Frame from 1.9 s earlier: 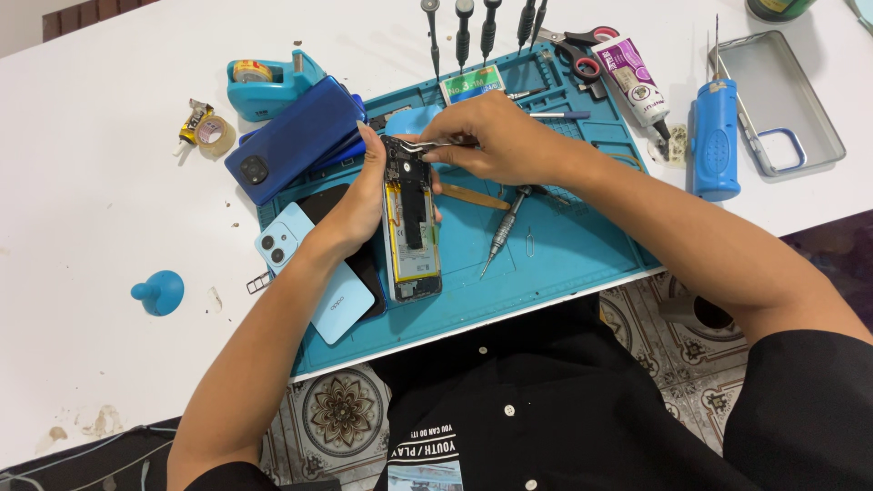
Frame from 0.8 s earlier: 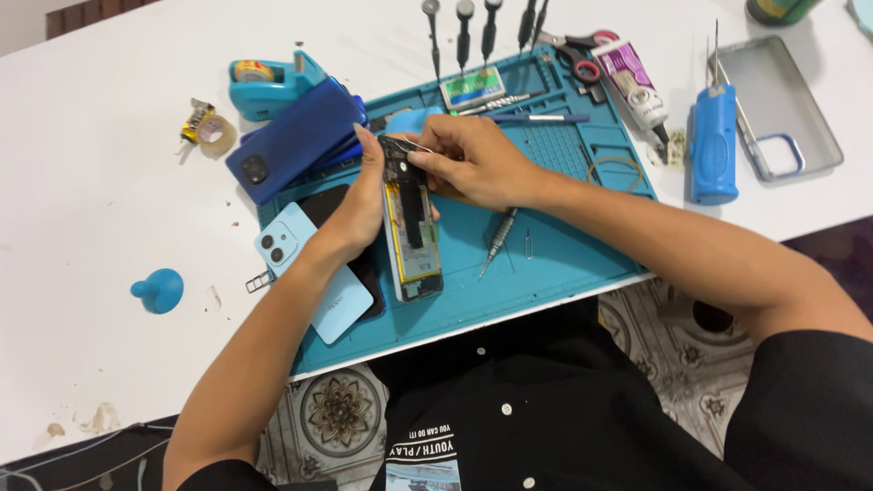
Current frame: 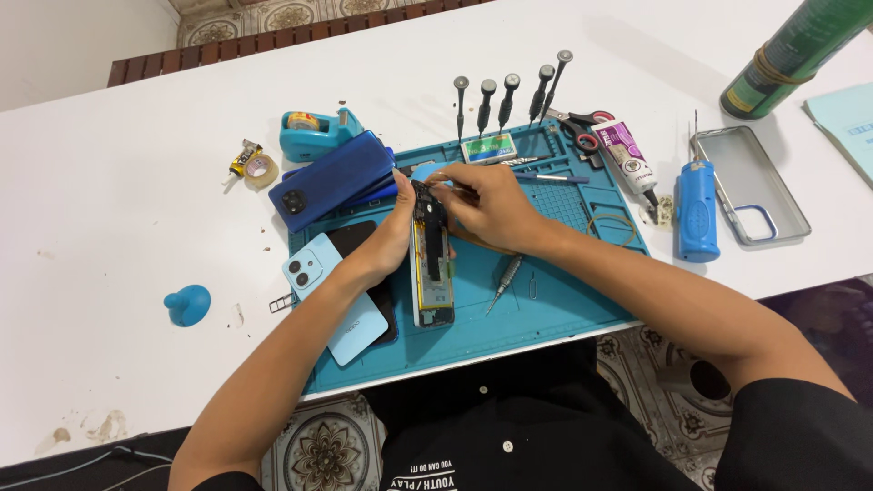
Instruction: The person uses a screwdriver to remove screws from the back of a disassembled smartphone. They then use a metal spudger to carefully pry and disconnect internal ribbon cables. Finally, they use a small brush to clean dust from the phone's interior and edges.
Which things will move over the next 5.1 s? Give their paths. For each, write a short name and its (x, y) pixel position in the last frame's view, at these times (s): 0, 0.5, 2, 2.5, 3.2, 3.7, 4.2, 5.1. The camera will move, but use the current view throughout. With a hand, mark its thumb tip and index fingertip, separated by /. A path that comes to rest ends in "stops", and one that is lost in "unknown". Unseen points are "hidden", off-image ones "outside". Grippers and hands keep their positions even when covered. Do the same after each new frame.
curved metal tweezers: (447, 187) (448, 195) (479, 184) (480, 176) (454, 200) (456, 197) (449, 195) (449, 203)
left hand: (397, 179)/(454, 215) (401, 181)/(457, 205) (399, 179)/(457, 201) (399, 179)/(457, 201) (382, 186)/(454, 206) (380, 184)/(452, 204) (381, 189)/(448, 213) (388, 190)/(452, 218)
right hand: (433, 190)/(424, 177) (435, 202)/(426, 185) (473, 205)/(481, 194) (473, 191)/(470, 176) (439, 211)/(447, 199) (438, 205)/(447, 196) (436, 203)/(442, 202) (432, 208)/(452, 207)

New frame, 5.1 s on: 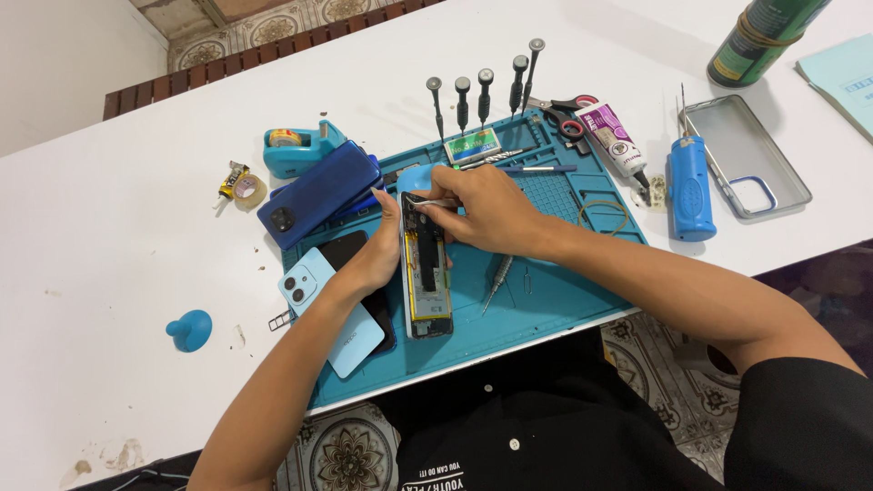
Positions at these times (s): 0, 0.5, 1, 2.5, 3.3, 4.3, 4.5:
curved metal tweezers: (441, 203) (445, 203) (472, 258) (452, 183) (439, 186) (441, 183) (452, 188)
left hand: (378, 196)/(448, 217) (379, 197)/(444, 222) (392, 211)/(445, 248) (383, 194)/(448, 217) (382, 197)/(442, 216) (383, 193)/(446, 196) (386, 192)/(447, 204)
right hand: (424, 210)/(444, 207) (424, 207)/(438, 210) (421, 212)/(440, 211) (439, 198)/(441, 185) (437, 193)/(435, 188) (443, 187)/(433, 182) (445, 208)/(430, 185)

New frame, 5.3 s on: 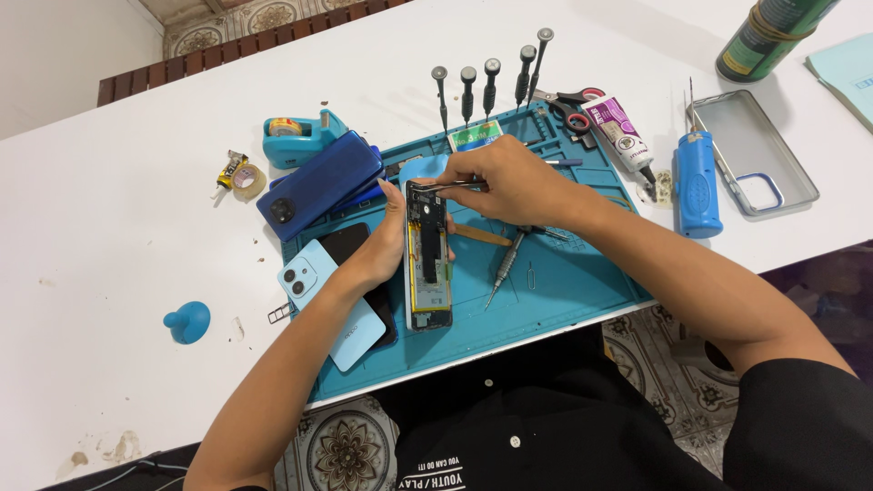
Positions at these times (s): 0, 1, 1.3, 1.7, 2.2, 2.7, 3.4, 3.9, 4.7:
opened smartphone with exposed battery: (428, 255) (427, 256) (429, 256) (428, 255) (430, 254) (430, 254) (393, 215) (384, 210) (386, 211)
curved metal tweezers: (454, 185) (456, 189) (456, 189) (457, 188) (464, 162) (486, 184) (481, 182) (474, 208) (473, 229)
left hand: (385, 186)/(447, 217) (384, 187)/(442, 191) (385, 186)/(442, 188) (385, 185)/(440, 185) (389, 184)/(448, 191) (386, 181)/(450, 189) (318, 148)/(408, 138) (305, 139)/(398, 124) (313, 134)/(405, 124)
right hand: (444, 199)/(444, 190) (445, 200)/(452, 197) (444, 200)/(448, 195) (443, 198)/(451, 196) (453, 171)/(462, 171) (489, 193)/(484, 182) (484, 197)/(473, 183) (467, 223)/(462, 212) (466, 259)/(472, 240)

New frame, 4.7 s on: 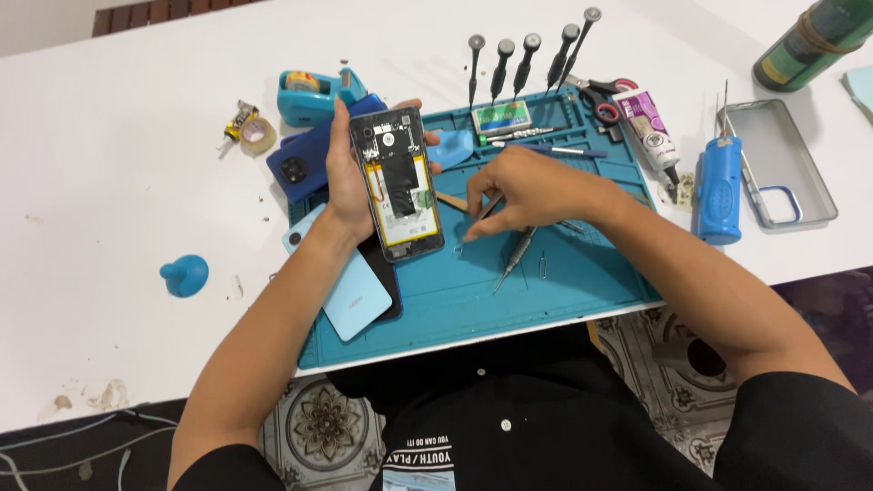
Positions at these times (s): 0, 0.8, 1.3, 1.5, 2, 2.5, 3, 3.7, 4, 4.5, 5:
opened smartphone with exposed battery: (397, 184) (418, 203) (431, 195) (450, 185) (343, 137) (310, 129) (266, 118) (305, 142) (350, 161) (382, 179) (376, 182)
curved metal tweezers: (486, 211) (530, 175) (558, 152) (568, 144) stops
left hand: (331, 94)/(425, 95) (428, 173)/(420, 120) (429, 183)/(434, 133) (458, 175)/(447, 130) (325, 117)/(351, 134) (201, 93)/(313, 87) (169, 84)/(266, 71) (241, 84)/(311, 88) (309, 97)/(356, 103) (357, 119)/(388, 120) (323, 117)/(383, 131)
right hand: (473, 242)/(480, 223) (522, 175)/(536, 165) (507, 136)/(504, 104) (466, 177)/(447, 135) (495, 106)/(511, 119) (457, 231)/(464, 217) (471, 139)/(478, 132) (662, 205)/(679, 165) (655, 202)/(676, 169) (643, 102)/(659, 95) (383, 163)/(373, 145)

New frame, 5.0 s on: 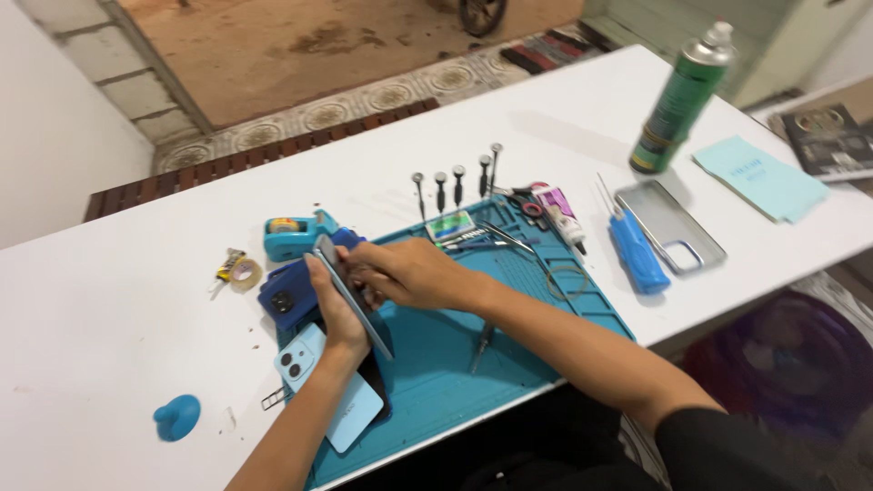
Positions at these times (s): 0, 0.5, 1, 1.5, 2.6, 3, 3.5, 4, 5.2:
opened smartphone with exposed battery: (353, 297) (365, 295) (368, 292) (350, 292) (384, 282) (378, 287) stops
left hand: (301, 251)/(354, 253) (315, 242)/(361, 244) (326, 242)/(361, 246) (316, 235)/(354, 243) (393, 254)/(367, 242) (395, 267)/(388, 263) (394, 271)/(390, 261) (395, 269)/(398, 267) (391, 263)/(391, 265)
right hand: (357, 279)/(347, 265) (370, 267)/(369, 265) (367, 270)/(369, 257) (456, 225)/(456, 219) (406, 249)/(408, 249) (405, 263)/(404, 257) (406, 263)/(401, 267) (406, 264)/(405, 265) (392, 263)/(400, 254)

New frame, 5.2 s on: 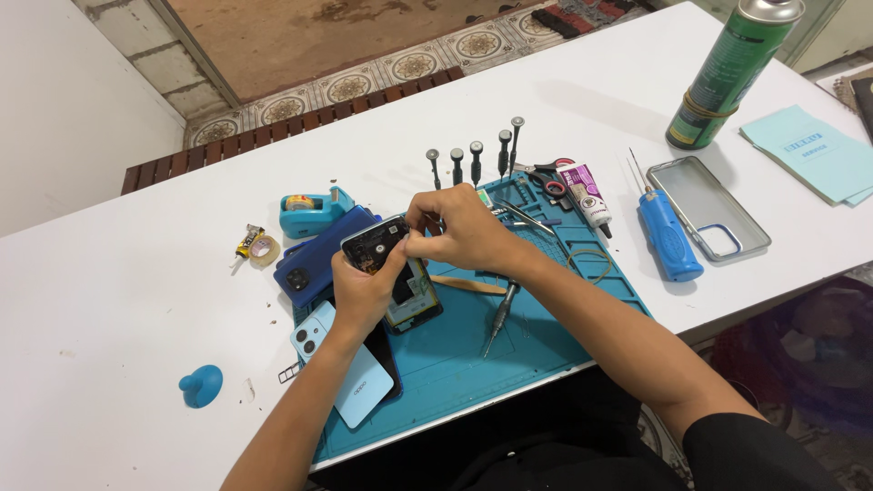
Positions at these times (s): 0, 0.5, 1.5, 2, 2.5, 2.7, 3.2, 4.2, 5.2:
opened smartphone with exposed battery: (394, 271) (396, 272) (384, 264) (380, 265) (367, 266) (376, 277) (380, 293) (393, 294) (398, 294)
thin metal pry blade: (397, 235) (397, 235) (397, 235) (397, 235) (397, 235) (403, 230) (386, 232) (381, 232) (377, 232)
small SIM card tray: hidden hidden (402, 216) (402, 196) hidden hidden hidden hidden hidden
left hand: (407, 241)/(408, 243) (412, 246)/(412, 242) (394, 237)/(396, 230) (380, 223)/(382, 219) (337, 207)/(345, 218) (319, 210)/(357, 220) (339, 212)/(388, 224) (360, 217)/(391, 229) (377, 224)/(396, 233)
right hand: (408, 242)/(416, 233) (412, 243)/(418, 232) (415, 199)/(406, 211) (418, 192)/(419, 202) (422, 245)/(431, 228) (413, 230)/(413, 223) (388, 248)/(387, 248) (393, 238)/(398, 250) (397, 234)/(368, 223)

